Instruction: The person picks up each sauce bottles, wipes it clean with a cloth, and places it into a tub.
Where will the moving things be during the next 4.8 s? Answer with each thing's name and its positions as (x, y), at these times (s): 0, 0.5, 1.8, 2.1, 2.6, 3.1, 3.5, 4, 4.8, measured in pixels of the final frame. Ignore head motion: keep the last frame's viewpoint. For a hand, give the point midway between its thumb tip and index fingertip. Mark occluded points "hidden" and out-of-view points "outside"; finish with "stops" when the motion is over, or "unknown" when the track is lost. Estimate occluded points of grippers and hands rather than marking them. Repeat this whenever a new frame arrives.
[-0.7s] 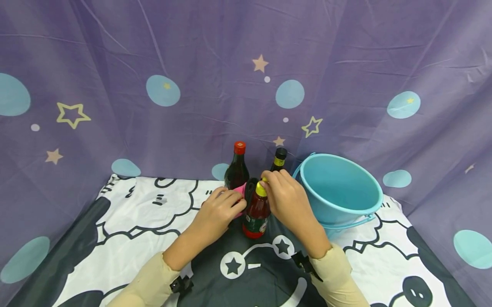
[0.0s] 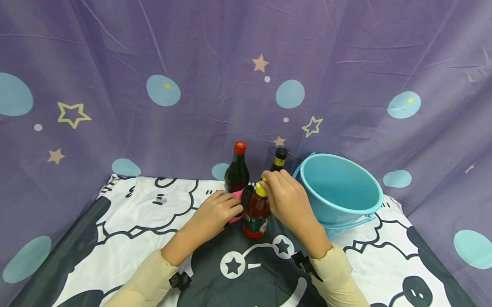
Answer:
pink cloth with black trim: (240, 202) (238, 204) (230, 212) (226, 210) (226, 200) (227, 200) (230, 201) (235, 207) (237, 207)
left hand: (229, 210) (229, 215) (221, 215) (218, 197) (212, 185) (213, 184) (218, 187) (229, 198) (232, 198)

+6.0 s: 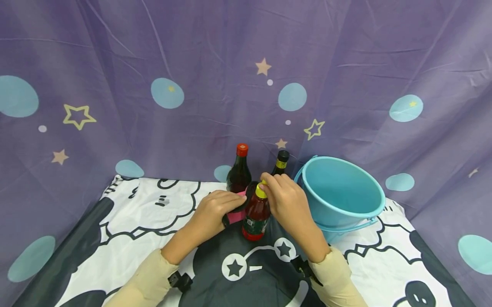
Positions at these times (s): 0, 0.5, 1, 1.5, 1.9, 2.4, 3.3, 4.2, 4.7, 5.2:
left hand: (231, 202) (228, 205) (229, 208) (228, 213) (227, 218) (227, 217) (227, 215) (231, 198) (234, 195) (239, 187)

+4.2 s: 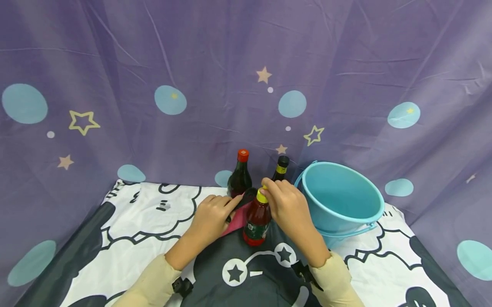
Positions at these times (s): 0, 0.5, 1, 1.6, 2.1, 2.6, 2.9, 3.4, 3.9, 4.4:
left hand: (231, 202) (235, 199) (240, 191) (245, 197) (234, 198) (228, 204) (227, 207) (228, 217) (227, 222) (227, 223)

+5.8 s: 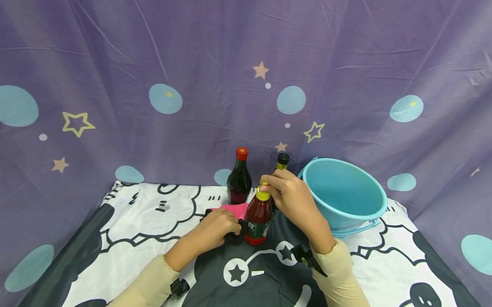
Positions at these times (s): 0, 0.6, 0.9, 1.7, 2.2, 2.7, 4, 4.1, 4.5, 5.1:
red sauce bottle with yellow cap: (258, 218) (259, 218) (259, 218) (256, 220) (256, 220) (257, 219) (311, 151) (319, 154) (331, 167) (329, 176)
pink cloth with black trim: (233, 215) (231, 222) (225, 224) (219, 210) (217, 209) (216, 208) (210, 202) (209, 201) (210, 204) (208, 206)
left hand: (225, 232) (222, 225) (219, 211) (210, 191) (209, 191) (208, 190) (196, 185) stops
right hand: (254, 187) (254, 187) (254, 187) (252, 192) (254, 196) (257, 195) (327, 120) (333, 124) (337, 140) (328, 157)

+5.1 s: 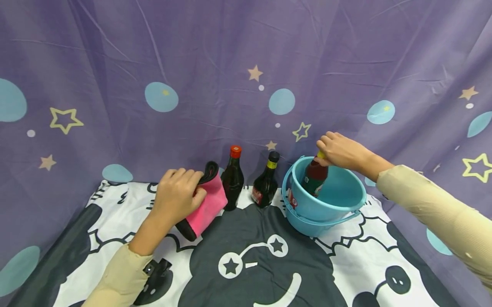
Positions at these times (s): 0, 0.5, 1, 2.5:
red sauce bottle with yellow cap: (317, 172) (313, 179) (313, 180) (315, 183)
pink cloth with black trim: (204, 202) (201, 199) (200, 198) (198, 190)
left hand: (192, 179) (190, 178) (188, 176) (182, 172)
right hand: (315, 155) (309, 163) (309, 165) (270, 139)

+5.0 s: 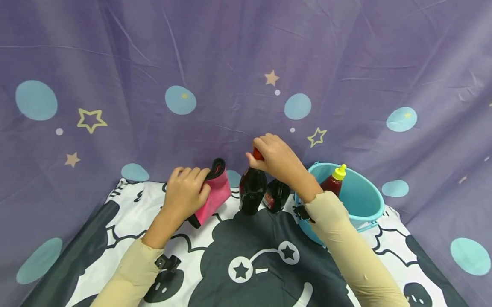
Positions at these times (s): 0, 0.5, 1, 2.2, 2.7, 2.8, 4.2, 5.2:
pink cloth with black trim: (212, 194) (214, 195) (221, 193) (249, 187) (246, 195) (247, 196) (238, 216) (234, 205)
dark sauce bottle with red cap: (253, 184) (256, 203) (258, 209) stops
left hand: (199, 175) (203, 176) (209, 174) (242, 188) (242, 188) (242, 189) (233, 205) (225, 191)
right hand: (248, 155) (251, 176) (253, 181) (252, 175) (253, 175) (253, 174) stops

